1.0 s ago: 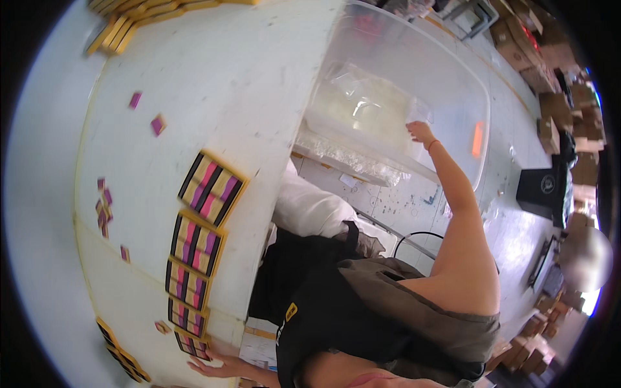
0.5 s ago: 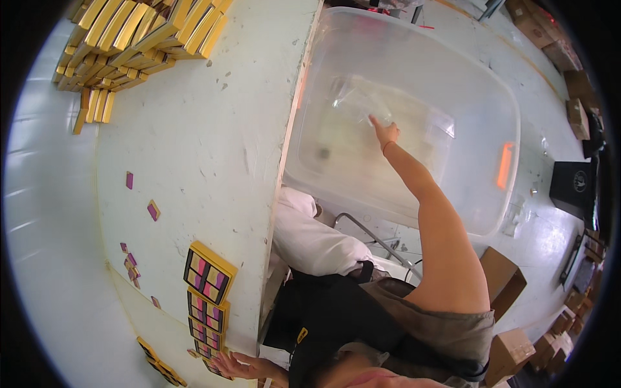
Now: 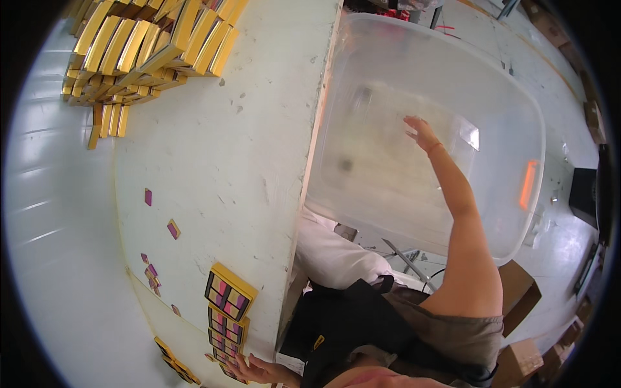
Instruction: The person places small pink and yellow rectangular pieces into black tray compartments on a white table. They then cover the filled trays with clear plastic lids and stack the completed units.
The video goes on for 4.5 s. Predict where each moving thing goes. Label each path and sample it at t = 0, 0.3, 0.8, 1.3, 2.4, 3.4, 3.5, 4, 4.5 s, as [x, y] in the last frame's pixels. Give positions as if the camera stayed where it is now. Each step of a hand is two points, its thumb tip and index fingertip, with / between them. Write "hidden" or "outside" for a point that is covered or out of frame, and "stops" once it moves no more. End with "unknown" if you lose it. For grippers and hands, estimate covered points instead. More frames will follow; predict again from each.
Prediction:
clear square plastic lid: [400, 124] [375, 107] [383, 108] [369, 270] [215, 304] [222, 276] stops
clear square plastic lid: hidden hidden [381, 107] [364, 253] [239, 352] [232, 374] [234, 379] [224, 320] [226, 322]
clear square plastic lid: hidden hidden [377, 102] [348, 245] [217, 340] [214, 354] [212, 355] [226, 365] [226, 362]
left hand: [247, 357]/[233, 355] [243, 358]/[231, 354] [240, 364]/[229, 359] [297, 344]/[269, 297] [227, 359]/[221, 334] [225, 372]/[216, 345] [226, 375]/[215, 349] [232, 379]/[222, 363] [230, 376]/[221, 359]
right hand: [406, 119]/[403, 116] [379, 108]/[380, 104] [394, 108]/[389, 105] [390, 265]/[371, 236] [250, 310]/[193, 294] outside/[198, 364] outside/[202, 380] [252, 326]/[207, 324] [248, 329]/[207, 322]

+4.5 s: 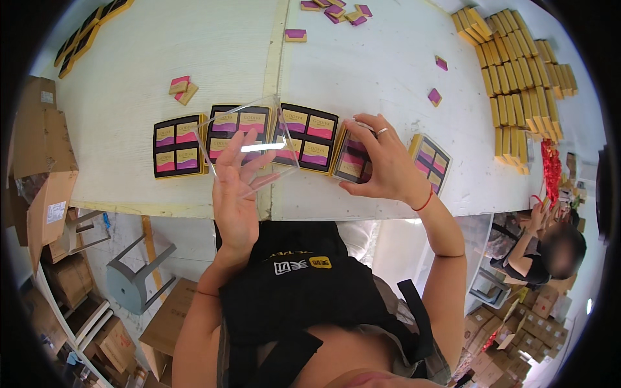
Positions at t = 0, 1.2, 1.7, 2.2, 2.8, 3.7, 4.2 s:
clear square plastic lid: [359, 153] [389, 149] stops
clear square plastic lid: [247, 145] [300, 134] [311, 145] [337, 134] stops
clear square plastic lid: hidden hidden hidden hidden [399, 274] [428, 232] [295, 123]
clear square plastic lid: hidden hidden hidden hidden [399, 274] [421, 242] [167, 166]
left hand: [224, 166]/[239, 132] [270, 197]/[297, 206] [286, 199]/[292, 181] [311, 187]/[312, 149] [335, 169]/[331, 141] [410, 253]/[418, 211] [157, 185]/[162, 168]
right hand: [348, 182]/[348, 121] [302, 169]/[298, 100] [305, 176]/[295, 123] [454, 252]/[460, 251] [408, 281]/[391, 279] [434, 254]/[447, 218] [299, 154]/[305, 108]

